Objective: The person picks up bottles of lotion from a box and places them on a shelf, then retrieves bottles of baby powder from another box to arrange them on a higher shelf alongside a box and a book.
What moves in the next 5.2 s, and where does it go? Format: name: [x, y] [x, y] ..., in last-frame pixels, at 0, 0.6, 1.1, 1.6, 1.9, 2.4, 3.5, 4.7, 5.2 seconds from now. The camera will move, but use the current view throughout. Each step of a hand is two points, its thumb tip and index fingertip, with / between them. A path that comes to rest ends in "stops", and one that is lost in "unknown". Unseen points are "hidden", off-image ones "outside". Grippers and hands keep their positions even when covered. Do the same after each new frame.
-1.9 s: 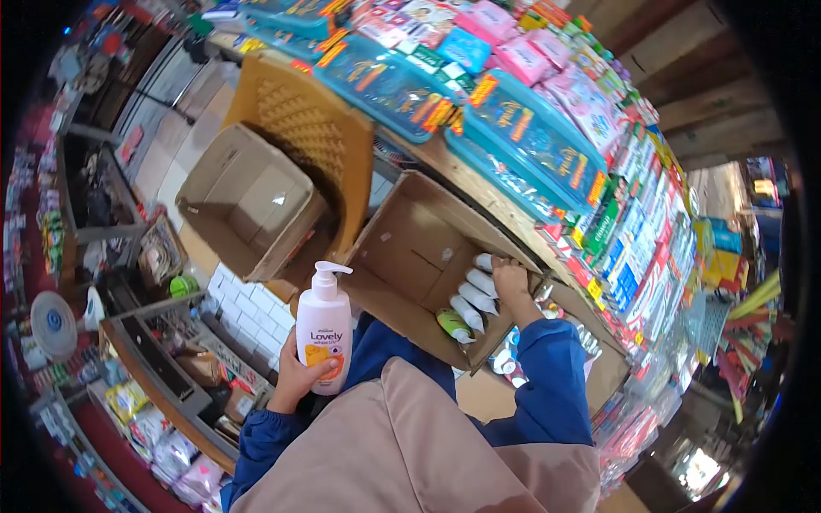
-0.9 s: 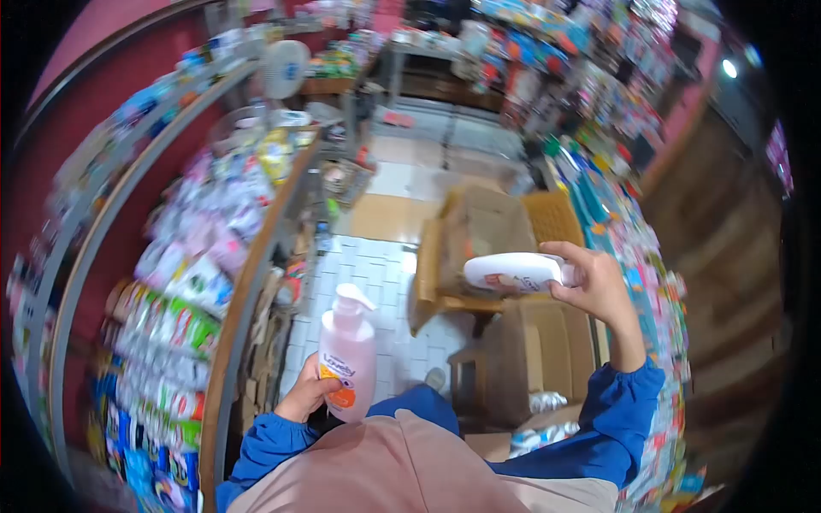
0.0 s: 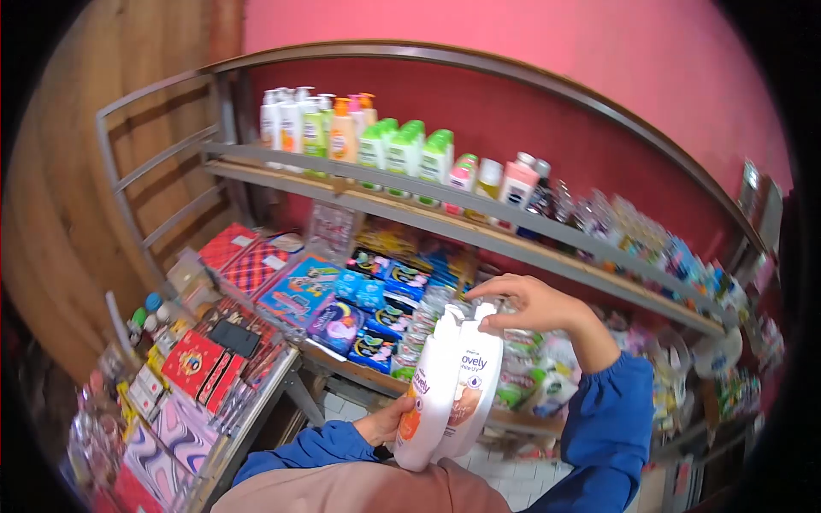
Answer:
white Lovely pump bottle with orange label: [427, 395] [352, 314] [221, 107] [228, 120] [243, 131] stops
white Lovely pump bottle with brown label: [471, 382] [374, 236] [285, 220] [261, 223] [251, 219] [249, 218] [207, 111] [238, 130] [238, 128]
left hand: [410, 399]/[442, 387] [318, 307]/[369, 298] [262, 233]/[271, 213] [234, 225]/[249, 211] [225, 220]/[237, 207] [224, 218]/[233, 208] [200, 165]/[182, 154] [198, 191]/[184, 176] [204, 188]/[192, 174]
right hand: [486, 329]/[470, 295] [331, 264]/[329, 226] [234, 60]/[244, 38] [230, 101]/[232, 88] [244, 111]/[246, 98] [248, 109]/[251, 100] [210, 92]/[215, 80] [234, 112]/[236, 99] [244, 103]/[254, 94]

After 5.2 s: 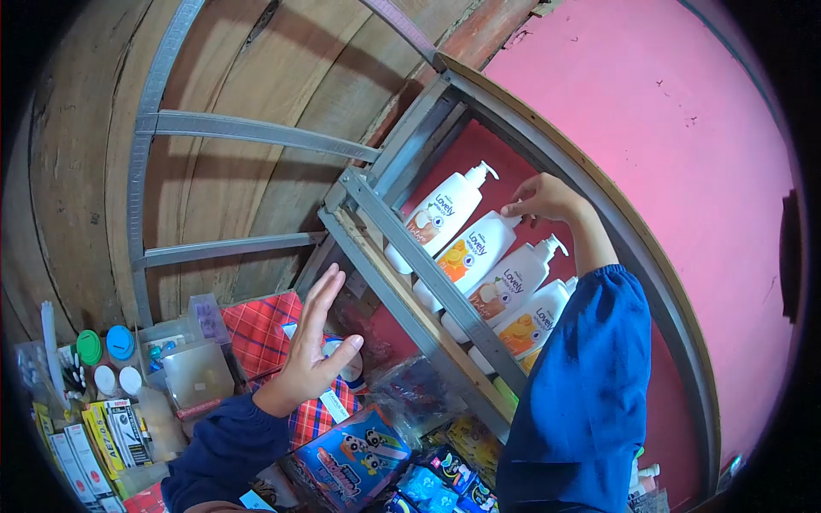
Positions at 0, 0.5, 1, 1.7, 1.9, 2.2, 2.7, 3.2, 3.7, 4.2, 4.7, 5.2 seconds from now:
left hand: [357, 340]/[339, 275] [353, 343]/[335, 277] [368, 355]/[353, 286] outside/[532, 497] outside unknown
right hand: [506, 211]/[519, 204] [511, 213]/[512, 205] [509, 209]/[519, 186] outside unknown

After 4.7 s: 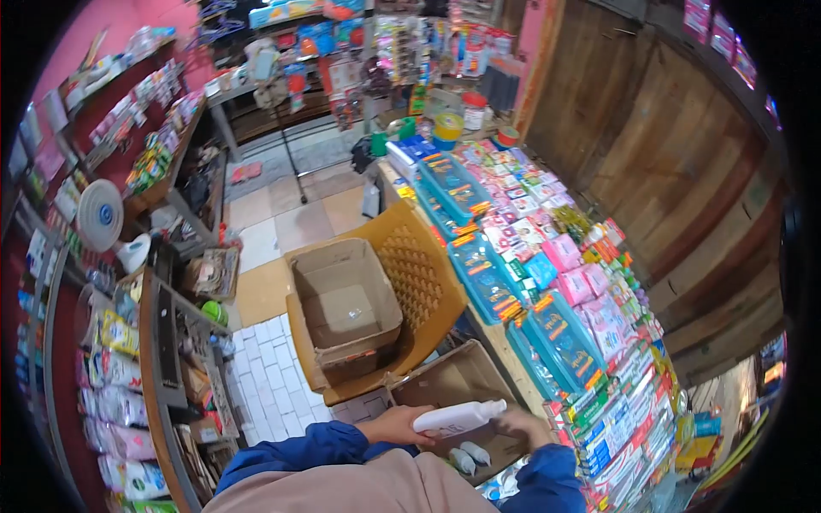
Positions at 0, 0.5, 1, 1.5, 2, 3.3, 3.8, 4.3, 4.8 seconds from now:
white Lovely pump bottle with brown label: [454, 419] [399, 417] [383, 419] [260, 486] outside hidden hidden hidden hidden
white Lovely pump bottle with brown label: [476, 453] [473, 450] [473, 445] [314, 473] hidden hidden hidden hidden hidden
left hand: [434, 443]/[437, 420] [395, 447]/[388, 422] [381, 453]/[375, 424] outside/[272, 488] outside unknown
right hand: [488, 419]/[487, 414] [464, 449]/[464, 440] [478, 451]/[478, 433] [381, 495]/[345, 474] unknown

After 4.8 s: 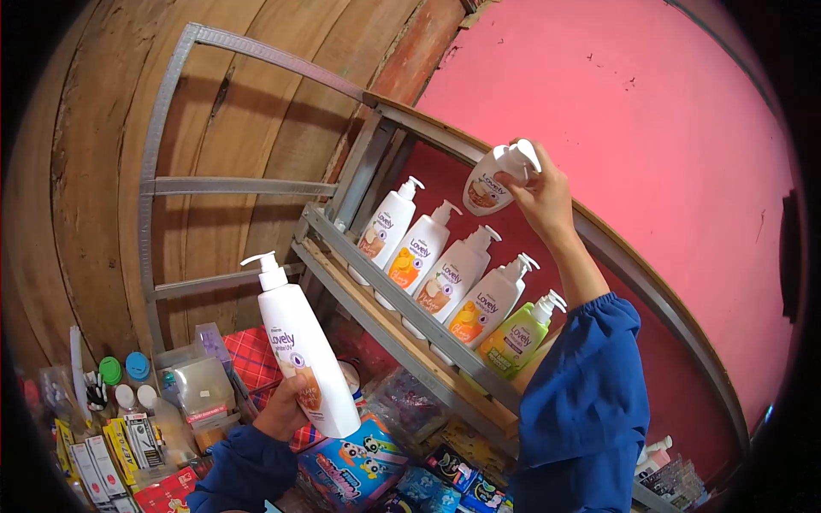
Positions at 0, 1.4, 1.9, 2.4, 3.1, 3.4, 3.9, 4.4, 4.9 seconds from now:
white Lovely pump bottle with brown label: [307, 357] [296, 360] [304, 363] [328, 343] [387, 152] [417, 153] [428, 194] [423, 207] [426, 203]
white Lovely pump bottle with brown label: [494, 180] [459, 221] [460, 224] [441, 233] hidden hidden hidden hidden hidden
left hand: [299, 379]/[331, 362] [296, 382]/[300, 357] [305, 385]/[312, 363] [334, 368]/[335, 348] [328, 329]/[297, 288] [335, 394]/[327, 369] [310, 442]/[311, 422] stops
right hand: [498, 177]/[518, 150] [451, 213]/[456, 204] [453, 226]/[452, 212] [438, 185]/[440, 163] [426, 145]/[443, 123] [432, 150]/[446, 128] [427, 181]/[441, 162] [420, 198]/[421, 183] [424, 200]/[420, 187]

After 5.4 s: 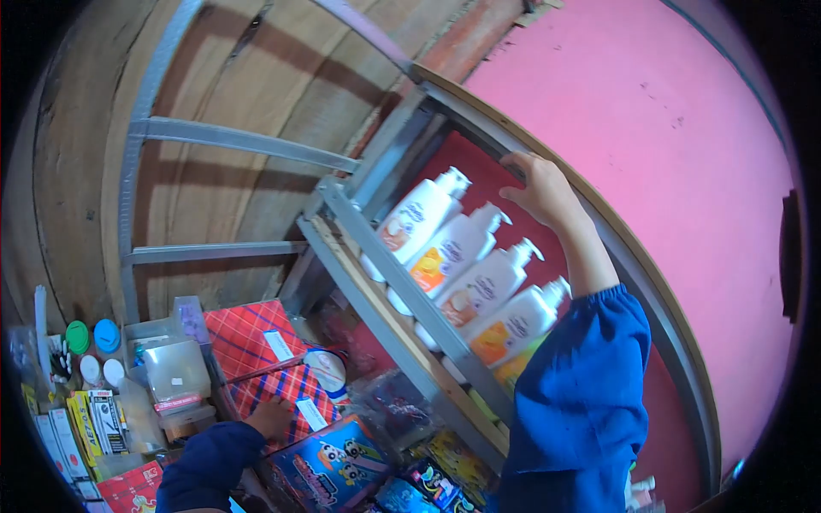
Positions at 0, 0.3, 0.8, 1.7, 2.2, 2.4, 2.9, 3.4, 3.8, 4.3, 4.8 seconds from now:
right hand: [506, 194]/[508, 164] [589, 466]/[594, 445] unknown

